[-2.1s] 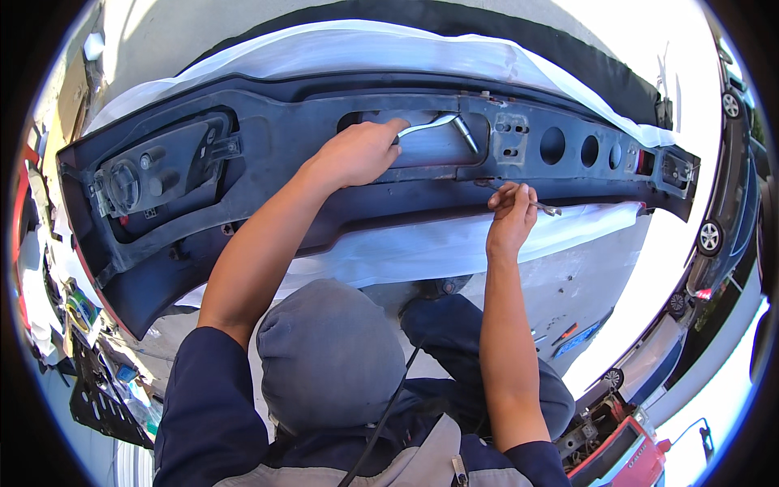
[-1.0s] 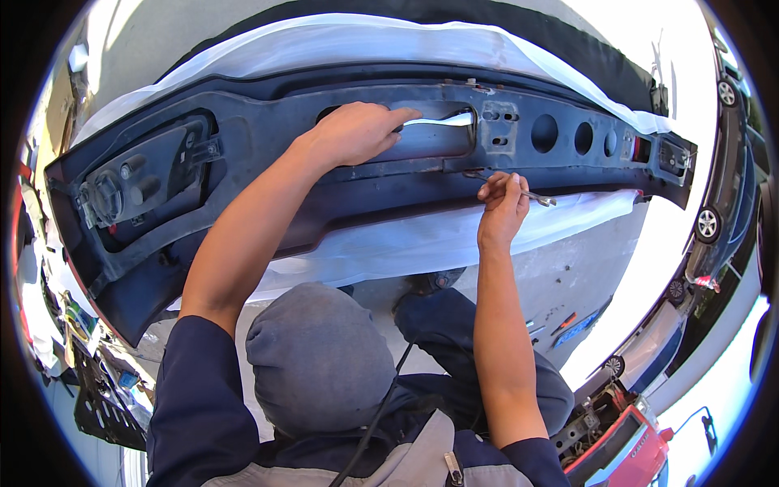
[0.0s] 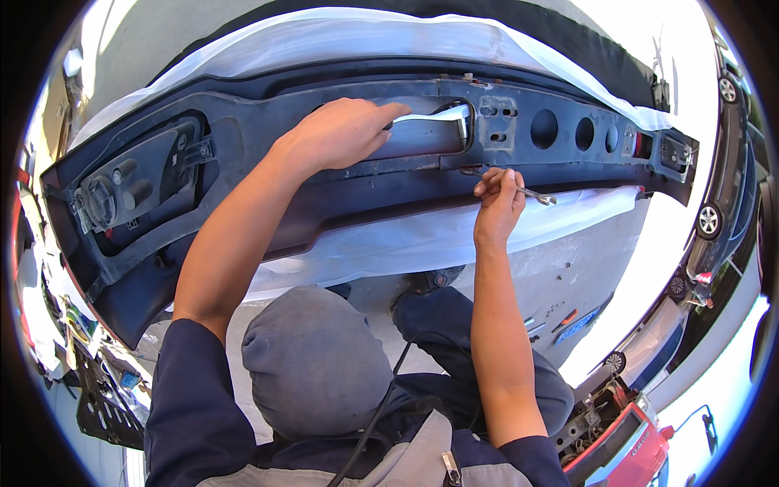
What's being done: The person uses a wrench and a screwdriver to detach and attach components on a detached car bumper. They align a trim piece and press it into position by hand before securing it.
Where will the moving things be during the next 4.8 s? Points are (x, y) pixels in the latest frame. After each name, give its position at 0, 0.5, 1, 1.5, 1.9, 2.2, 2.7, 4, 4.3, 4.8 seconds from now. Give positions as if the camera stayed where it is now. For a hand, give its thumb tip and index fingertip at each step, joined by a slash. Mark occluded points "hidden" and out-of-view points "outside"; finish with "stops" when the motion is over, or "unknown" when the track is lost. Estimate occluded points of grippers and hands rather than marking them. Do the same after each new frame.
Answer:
chrome ratchet wrench with socket: (411, 117) (400, 114) (406, 111) (418, 102) (422, 98) (418, 98) (441, 102) (434, 101) stops
silver combination wrench: (512, 186) (512, 188) (512, 187) (513, 188) (505, 201) (507, 200) (517, 190) (513, 181) (495, 196) (513, 175)
left hand: (383, 135)/(400, 110) (373, 135)/(388, 109) (381, 126)/(398, 100) (392, 110)/(412, 90) (400, 104)/(420, 89) (395, 103)/(413, 90) (404, 99)/(425, 89) (399, 109)/(424, 99) (400, 102)/(425, 89) (398, 103)/(422, 90)
right hand: (512, 171)/(496, 181) (510, 171)/(495, 182) (509, 170)/(494, 183) (508, 169)/(492, 183) (499, 177)/(482, 184) (500, 178)/(484, 185) (507, 169)/(492, 180) (531, 164)/(516, 181) (493, 162)/(483, 184) (535, 160)/(518, 178)

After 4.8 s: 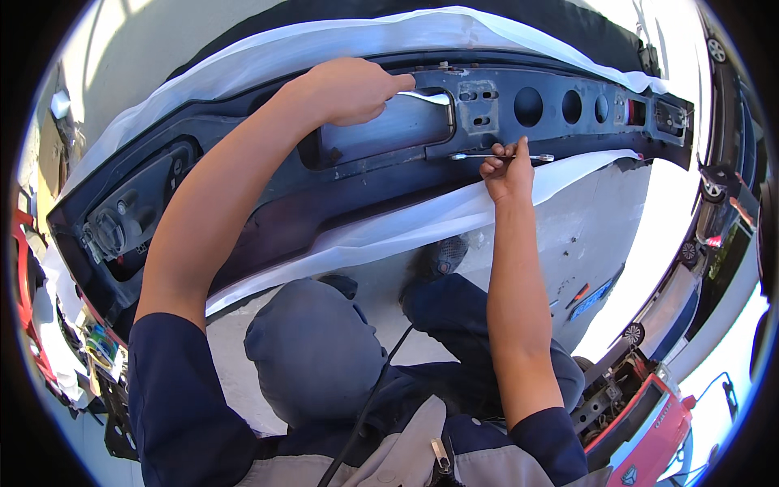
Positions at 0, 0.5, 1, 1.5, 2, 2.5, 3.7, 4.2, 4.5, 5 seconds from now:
chrome ratchet wrench with socket: (409, 94) (407, 95) (413, 96) (415, 99) (411, 99) (403, 97) (407, 97) (392, 104) stops
silver combination wrench: (503, 156) (482, 176) (425, 187) (482, 181) (489, 176) (484, 168) (484, 169) (497, 166) (501, 164) (493, 159)
left hand: (379, 100)/(401, 83) (376, 103)/(396, 85) (380, 103)/(400, 90) (379, 108)/(399, 95) (373, 107)/(393, 94) (373, 105)/(395, 89) (374, 106)/(393, 93) (362, 117)/(384, 97) (356, 116)/(383, 95) (366, 112)/(387, 93)
right hand: (524, 138)/(508, 158) (487, 144)/(473, 168) (423, 152)/(434, 178) (461, 153)/(467, 178) (469, 159)/(471, 165) (496, 171)/(503, 174) (489, 174)/(498, 178) (519, 170)/(516, 168) (522, 163)/(516, 162) (523, 146)/(521, 152)

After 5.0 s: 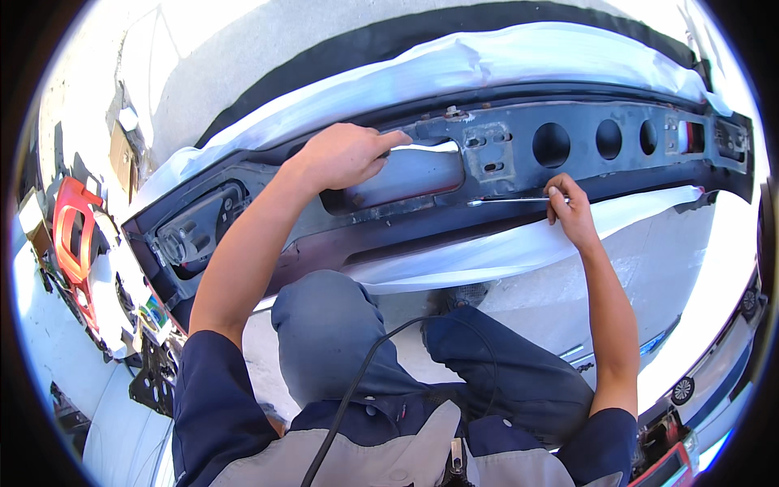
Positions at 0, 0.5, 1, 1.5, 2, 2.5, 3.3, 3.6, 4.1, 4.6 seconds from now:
chrome ratchet wrench with socket: (407, 147) (416, 149) (388, 158) (363, 181) (405, 195) (401, 189) (422, 188) (442, 184) (388, 166) (445, 183)
silver combination wrench: (519, 201) (505, 232) (594, 396) (741, 175) hidden hidden (542, 35) outside (483, 2) (467, 14)
left hand: (380, 158)/(402, 137) (392, 166)/(397, 145) (368, 177)/(363, 179) (346, 207)/(337, 197) (397, 217)/(382, 211) (388, 210)/(380, 193) (406, 204)/(394, 197) (415, 197)/(416, 183) (437, 199)/(447, 166) (423, 200)/(428, 182)
right hand: (551, 188)/(549, 194) (515, 232)/(524, 230) (625, 420)/(621, 410) unknown

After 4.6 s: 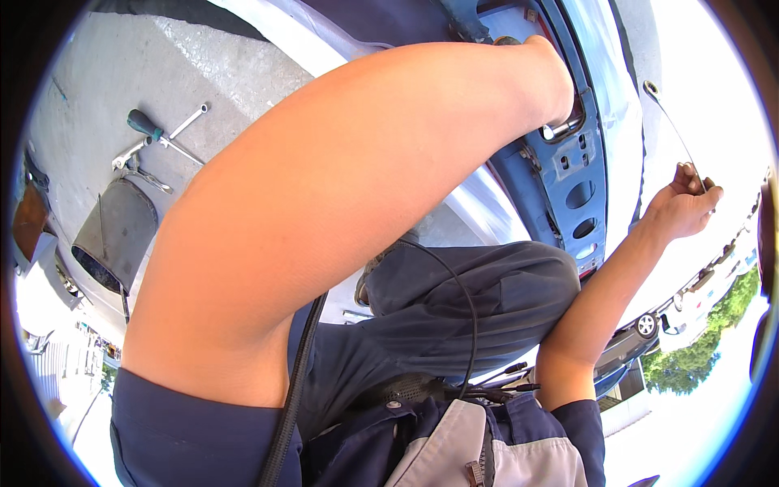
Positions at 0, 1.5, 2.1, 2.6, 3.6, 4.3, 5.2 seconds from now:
chrome ratchet wrench with socket: (550, 129) (528, 121) (524, 119) (518, 117) (501, 96) (505, 104) (501, 97)
silver combination wrench: (680, 139) (603, 137) (617, 149) (608, 146) (575, 81) (607, 152) (596, 112)
left hand: (522, 112)/(526, 105) (507, 116)/(502, 98) (504, 114)/(500, 95) (494, 108)/(497, 89) (484, 94)/(491, 74) stops
right hand: (718, 191)/(703, 179) (637, 177)/(623, 161) (636, 155)/(629, 150) (622, 147)/(611, 140) (572, 77)/(575, 82) (616, 149)/(605, 143) (607, 120)/(596, 113)

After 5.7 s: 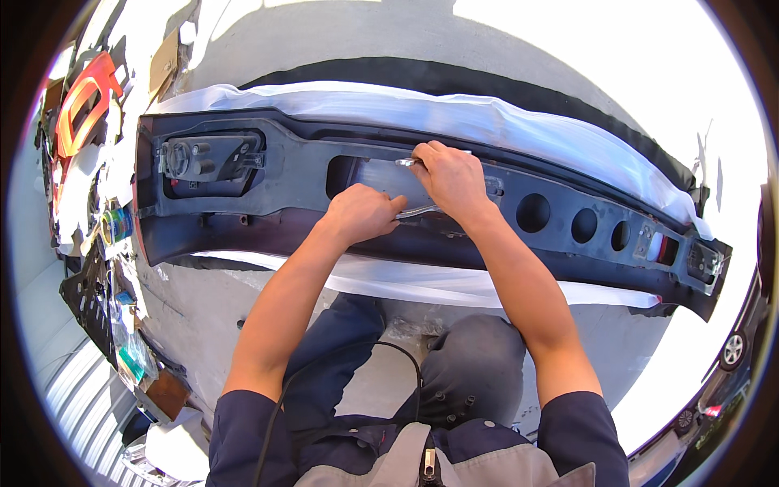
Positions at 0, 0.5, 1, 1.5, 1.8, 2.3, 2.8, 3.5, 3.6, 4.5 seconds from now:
chrome ratchet wrench with socket: (408, 213) (417, 213) (424, 212) (424, 211) (414, 213) stops
silver combination wrench: (419, 159) (459, 146) (506, 148) (512, 160) (437, 148) (503, 156) (510, 162) (455, 154) (511, 156) (514, 159)
left hand: (392, 221)/(389, 211) (400, 222)/(397, 208) (402, 219)/(403, 207) (404, 218)/(407, 205) (398, 222)/(396, 209) stops
right hand: (423, 157)/(434, 154) (459, 144)/(461, 148) (503, 139)/(495, 147) (524, 148)/(511, 158) (444, 148)/(453, 152) (489, 149)/(482, 157) (515, 155)/(505, 164) (454, 154)/(457, 158) (514, 146)/(504, 160) (535, 148)/(525, 155)

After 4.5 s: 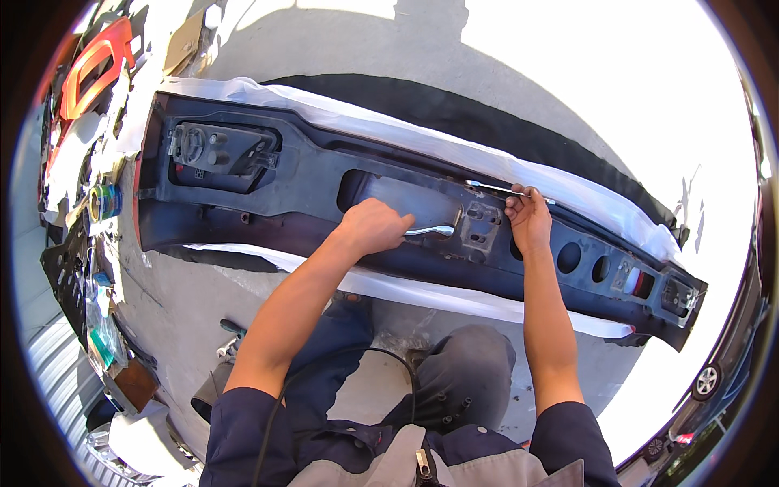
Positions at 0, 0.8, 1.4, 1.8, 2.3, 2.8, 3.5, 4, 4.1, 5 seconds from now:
silver combination wrench: (510, 192) (511, 194) (442, 185) (459, 179) (506, 193) (430, 175) (479, 196) (491, 197) (505, 200) (440, 183)
right hand: (530, 184)/(520, 190) (512, 183)/(502, 195) (437, 179)/(445, 187) (452, 179)/(456, 183) (517, 182)/(504, 198) (418, 162)/(435, 178) (459, 174)/(473, 195) (479, 172)/(476, 198) (509, 183)/(501, 207) (422, 164)/(441, 181)

